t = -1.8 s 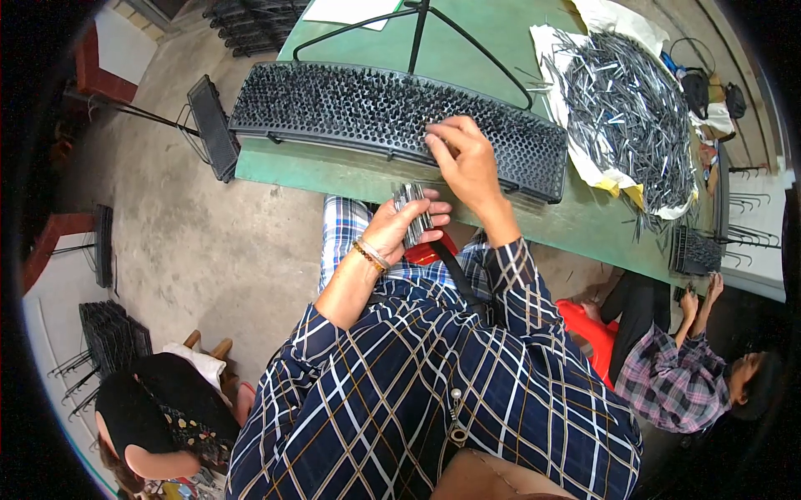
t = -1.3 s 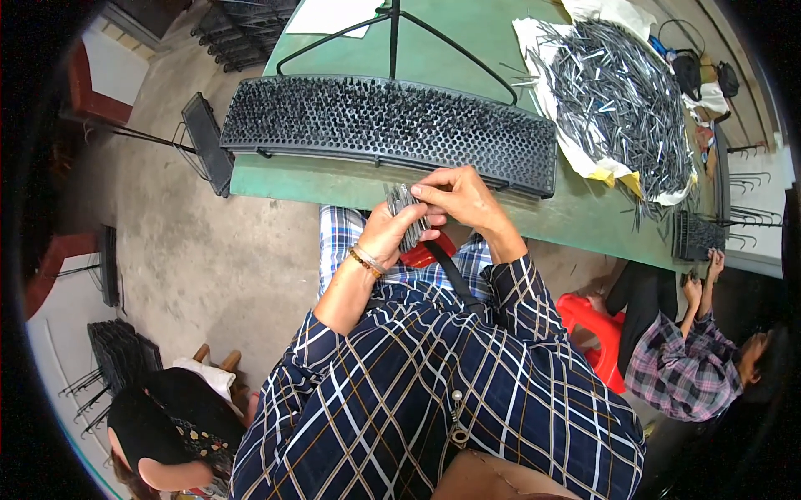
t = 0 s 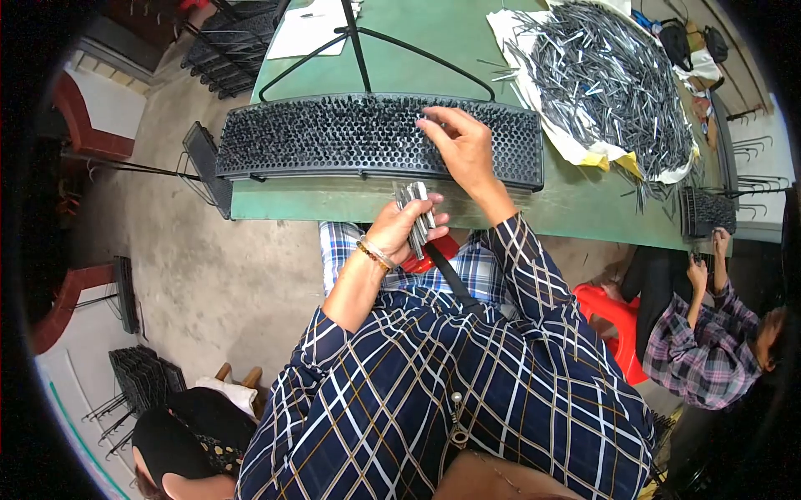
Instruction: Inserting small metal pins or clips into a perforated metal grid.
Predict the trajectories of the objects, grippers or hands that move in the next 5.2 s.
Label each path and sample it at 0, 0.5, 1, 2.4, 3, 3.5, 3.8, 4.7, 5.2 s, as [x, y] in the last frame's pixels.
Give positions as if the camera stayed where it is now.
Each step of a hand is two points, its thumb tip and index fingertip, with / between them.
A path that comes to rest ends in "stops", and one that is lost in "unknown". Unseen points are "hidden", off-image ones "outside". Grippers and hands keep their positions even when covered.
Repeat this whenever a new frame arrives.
small metal pin: [419, 120] [406, 133] hidden hidden hidden hidden hidden hidden hidden
small metal pin: hidden hidden [423, 190] [419, 133] hidden hidden hidden hidden hidden
small metal pin: hidden hidden hidden hidden [429, 190] [467, 112] [458, 115] [450, 125] [451, 127]
left hand: [427, 201]/[435, 199] [425, 204]/[432, 199] [430, 196]/[434, 191] [430, 200]/[433, 192] [434, 197]/[438, 188] [439, 196]/[443, 192] [437, 199]/[442, 195] [439, 204]/[445, 201] [444, 203]/[452, 202]
right hand: [425, 124]/[427, 113] [412, 136]/[416, 125] [426, 179]/[426, 181] [422, 140]/[423, 132] [432, 177]/[431, 180] [469, 115]/[470, 109] [461, 120]/[463, 112] [456, 130]/[459, 122] [457, 133]/[459, 125]

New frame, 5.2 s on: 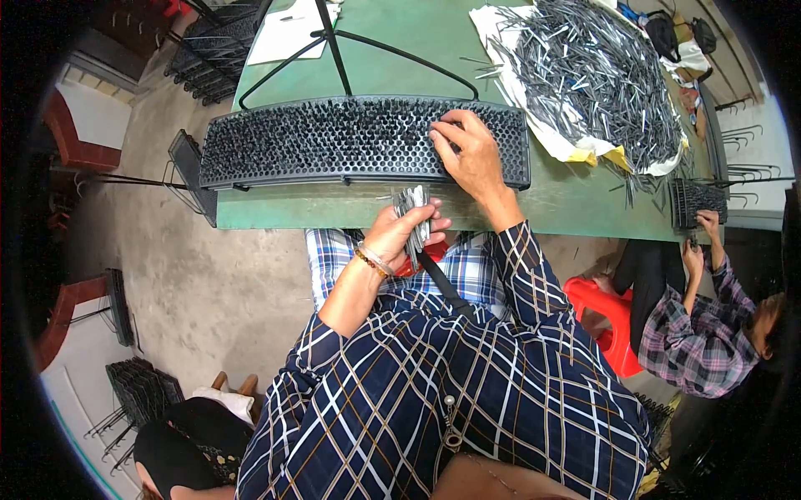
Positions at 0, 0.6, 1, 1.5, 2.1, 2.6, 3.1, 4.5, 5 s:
bundle of metal pins: [416, 220] [418, 208] [424, 199] [421, 199] [423, 205] [425, 209] [433, 206] [431, 201] [400, 188]
small metal pin: hidden hidden [436, 181] [454, 145] [440, 122] [441, 126] [464, 119] [452, 125] [449, 123]
left hand: [428, 207]/[436, 205] [437, 193]/[444, 189] [441, 186]/[447, 183] [440, 187]/[445, 183] unknown
right hand: [438, 135]/[440, 126] [434, 177]/[433, 184] [444, 168]/[443, 177] [464, 130]/[459, 130] [446, 125]/[448, 118] [445, 130]/[447, 122] [465, 126]/[464, 120] [457, 131]/[460, 121] [455, 129]/[459, 121]

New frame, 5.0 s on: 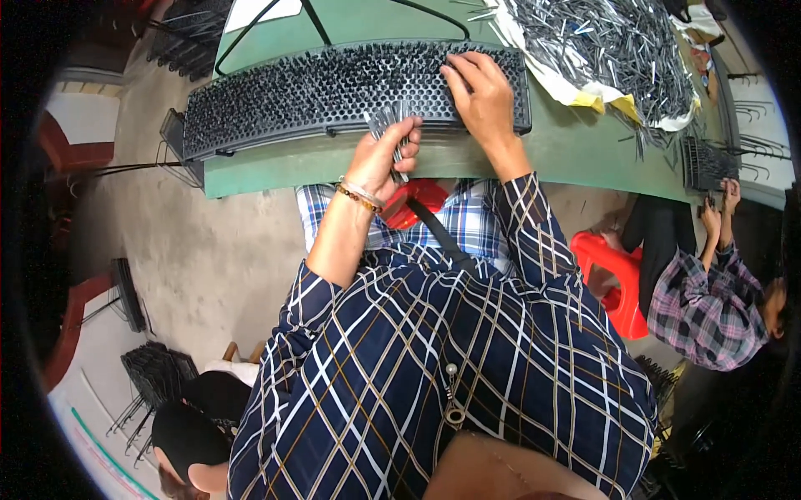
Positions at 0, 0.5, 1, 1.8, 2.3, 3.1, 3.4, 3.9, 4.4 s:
bundle of metal pins: [393, 134] [398, 127] [420, 144] [427, 143] [421, 146] [375, 191] stops
small metal pin: hidden hidden hidden [466, 127] [502, 172] stops
left hand: [411, 120]/[421, 122] [395, 105]/[412, 106] [414, 120]/[427, 123] [425, 119]/[439, 127] [433, 131]/[443, 135] [381, 179]/[390, 177] [381, 177]/[389, 180] [376, 176]/[384, 180] [376, 173]/[384, 175]
right hand: [451, 69]/[456, 61] [424, 164]/[424, 140] [452, 154]/[452, 144] [494, 112]/[487, 115] [457, 117]/[454, 117] [443, 155]/[445, 151] [444, 153]/[448, 146] [393, 157]/[398, 151] [395, 156]/[404, 156]

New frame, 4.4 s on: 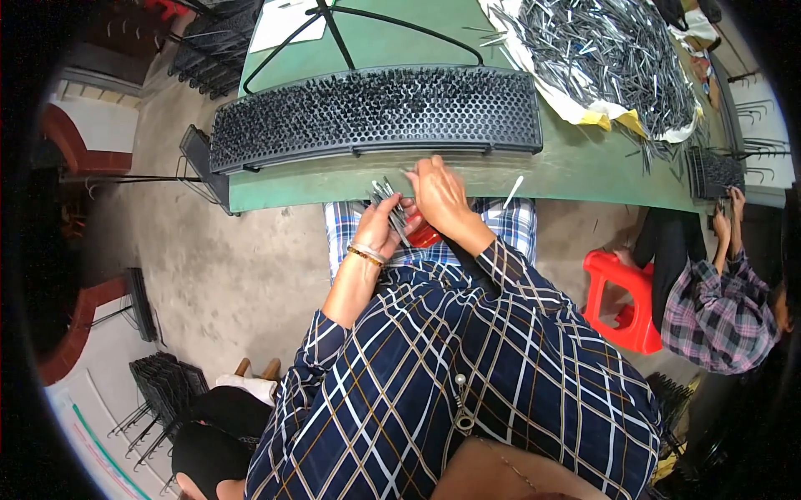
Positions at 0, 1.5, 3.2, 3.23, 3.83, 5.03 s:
bundle of metal pins: [393, 210] [431, 234] [445, 166] [445, 166] [448, 158] [457, 160]
small metal pin: hidden hidden hidden hidden [478, 139] [481, 88]
left hand: [394, 193]/[403, 195] [440, 221]/[446, 228] [465, 165]/[467, 169] [465, 165]/[467, 169] [465, 152]/[471, 157] [472, 160]/[475, 161]
right hand: [413, 176]/[421, 177] [491, 84]/[497, 71] [480, 96]/[480, 87] [480, 97]/[480, 88] [486, 121]/[480, 119] [482, 93]/[485, 86]

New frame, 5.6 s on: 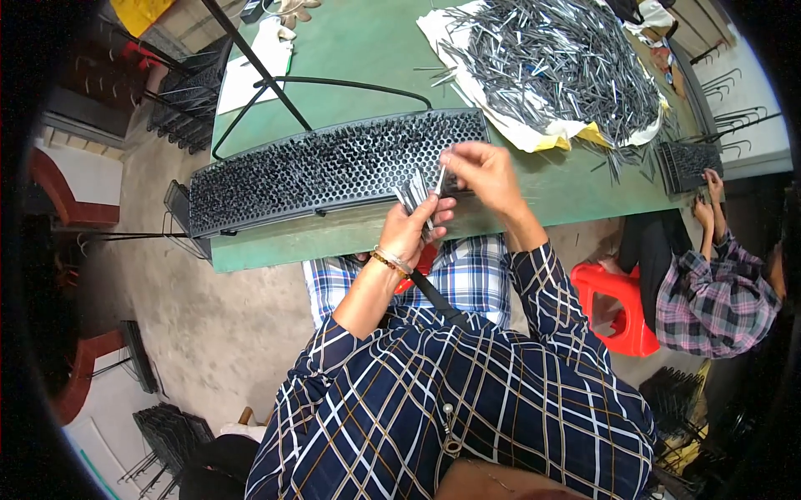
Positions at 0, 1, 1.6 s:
small metal pin: [441, 177] [441, 130] [448, 128]
right hand: [447, 158]/[444, 159] [448, 133]/[449, 123] [453, 132]/[453, 124]

